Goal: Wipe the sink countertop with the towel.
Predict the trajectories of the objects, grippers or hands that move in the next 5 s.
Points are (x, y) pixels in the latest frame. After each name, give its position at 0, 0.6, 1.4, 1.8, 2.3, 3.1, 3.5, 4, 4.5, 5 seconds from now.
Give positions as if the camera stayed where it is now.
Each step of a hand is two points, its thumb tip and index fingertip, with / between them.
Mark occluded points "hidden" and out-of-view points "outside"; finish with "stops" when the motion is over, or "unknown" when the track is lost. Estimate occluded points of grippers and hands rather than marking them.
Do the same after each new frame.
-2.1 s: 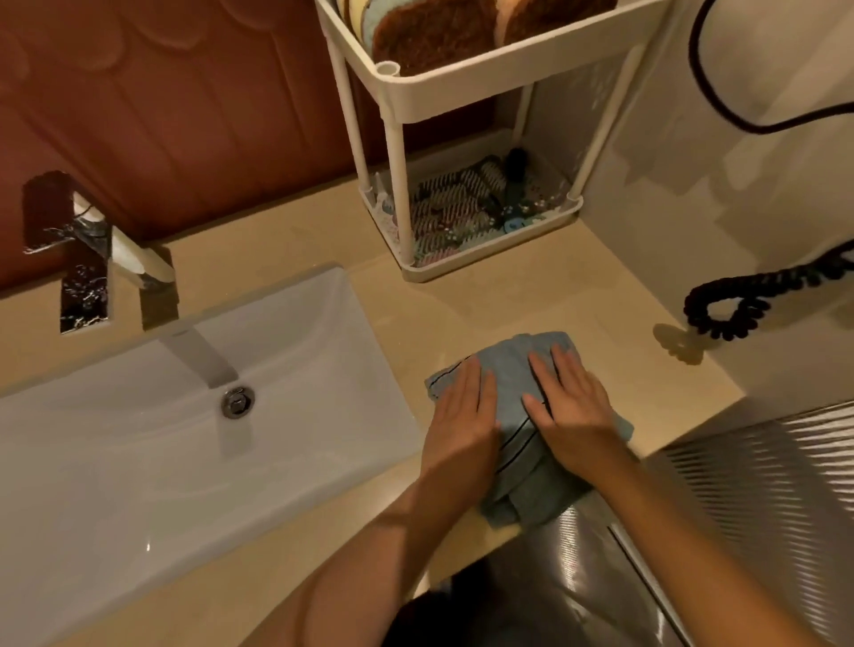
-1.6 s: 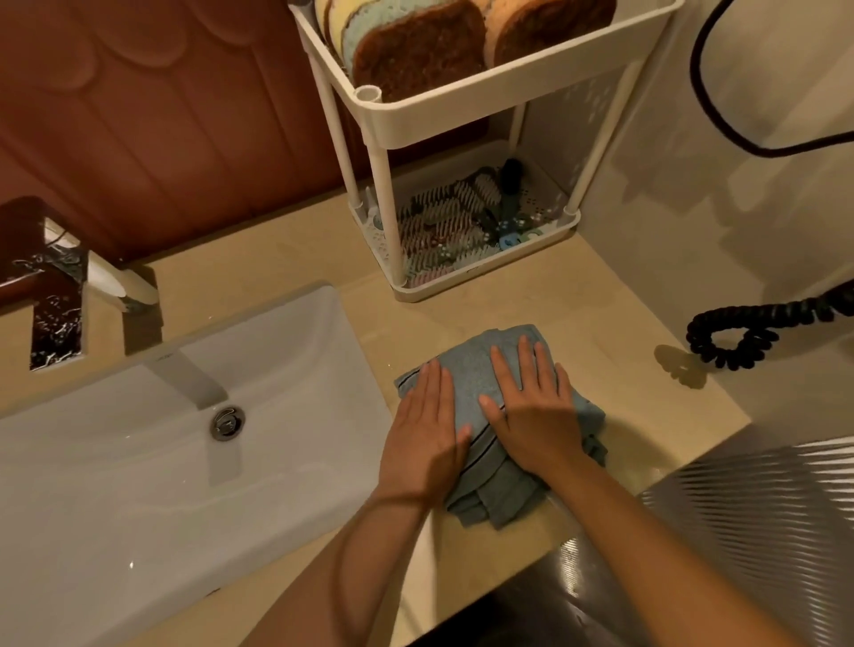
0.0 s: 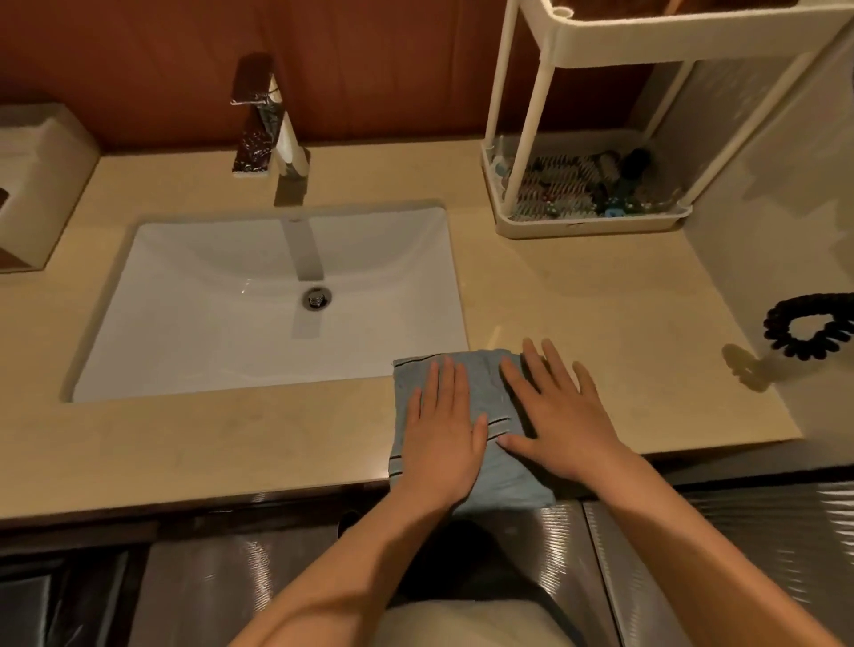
folded blue striped towel: (472, 430) (296, 443) (56, 455) outside outside outside outside outside outside outside
left hand: (483, 405)/(457, 353) (296, 430)/(283, 376) (36, 446)/(35, 396) outside outside outside outside outside outside outside
right hand: (495, 427)/(505, 347) (298, 465)/(287, 379) (30, 490)/(12, 421) outside outside outside outside outside outside outside

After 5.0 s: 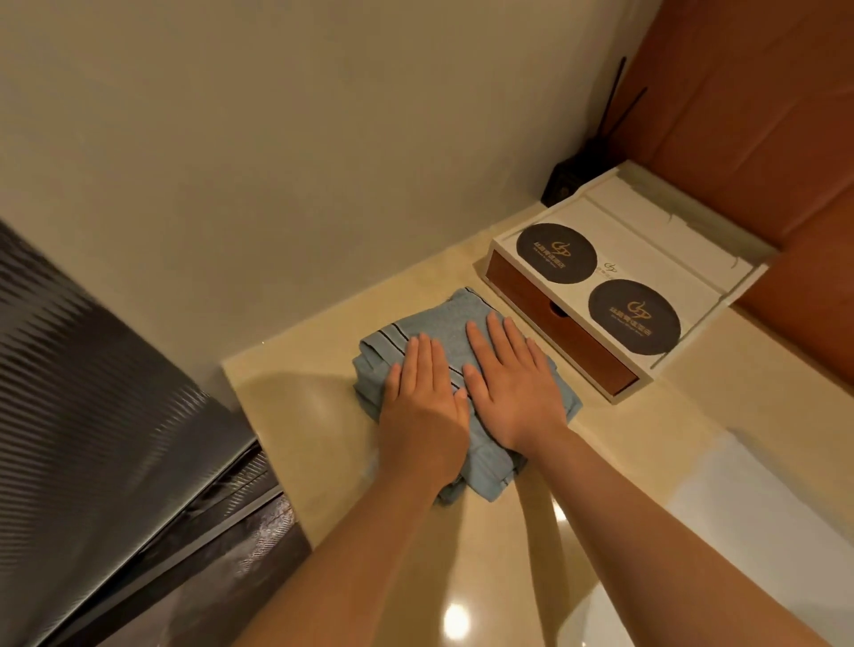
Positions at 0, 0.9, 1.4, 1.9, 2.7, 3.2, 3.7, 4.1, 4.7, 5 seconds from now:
folded blue striped towel: (464, 390) (549, 568) (629, 548) (729, 468) (762, 398) (759, 399) (799, 436) outside outside outside
left hand: (455, 391)/(430, 361) (577, 566)/(568, 477) (666, 549)/(656, 462) (758, 462)/(731, 399) (808, 388)/(776, 333) (781, 352)/(769, 326) (816, 393)/(818, 366) outside outside outside
right hand: (470, 366)/(471, 317) (642, 562)/(665, 504) (719, 559)/(731, 560) (837, 494)/outside outside (778, 369)/(811, 351) (818, 414)/outside outside outside outside

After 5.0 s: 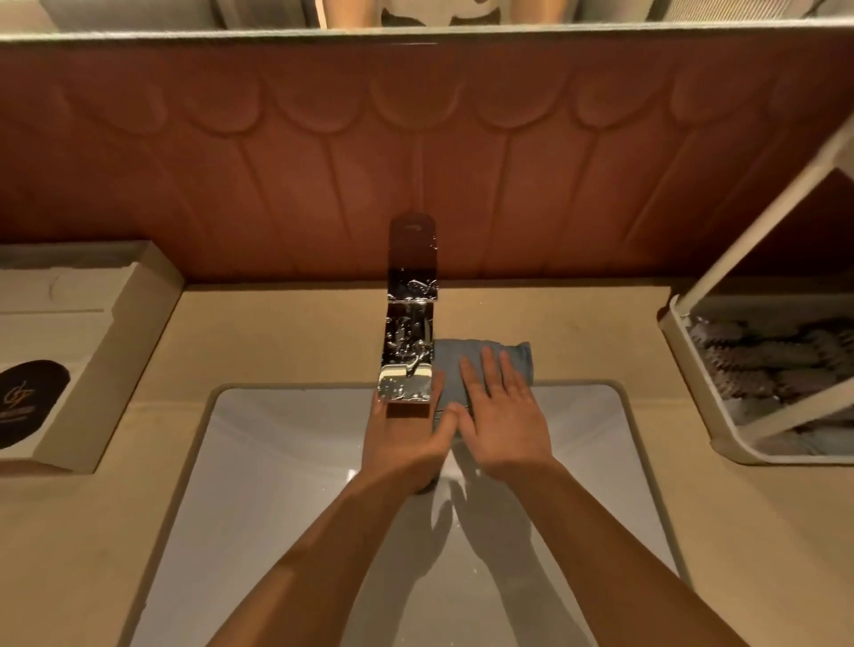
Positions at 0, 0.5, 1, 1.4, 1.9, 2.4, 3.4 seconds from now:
folded blue striped towel: (454, 390) (517, 360) (516, 335) (529, 337) (598, 368) (624, 420) outside
left hand: (454, 398)/(450, 369) (517, 348)/(498, 313) (517, 307)/(496, 276) (528, 306)/(503, 282) (587, 333)/(568, 309) (569, 406)/(556, 404) (714, 622)/(665, 607)
right hand: (453, 394)/(467, 344) (514, 342)/(521, 308) (510, 303)/(513, 275) (524, 307)/(523, 274) (595, 342)/(606, 303) (625, 394)/(632, 348) (795, 630)/(761, 528)

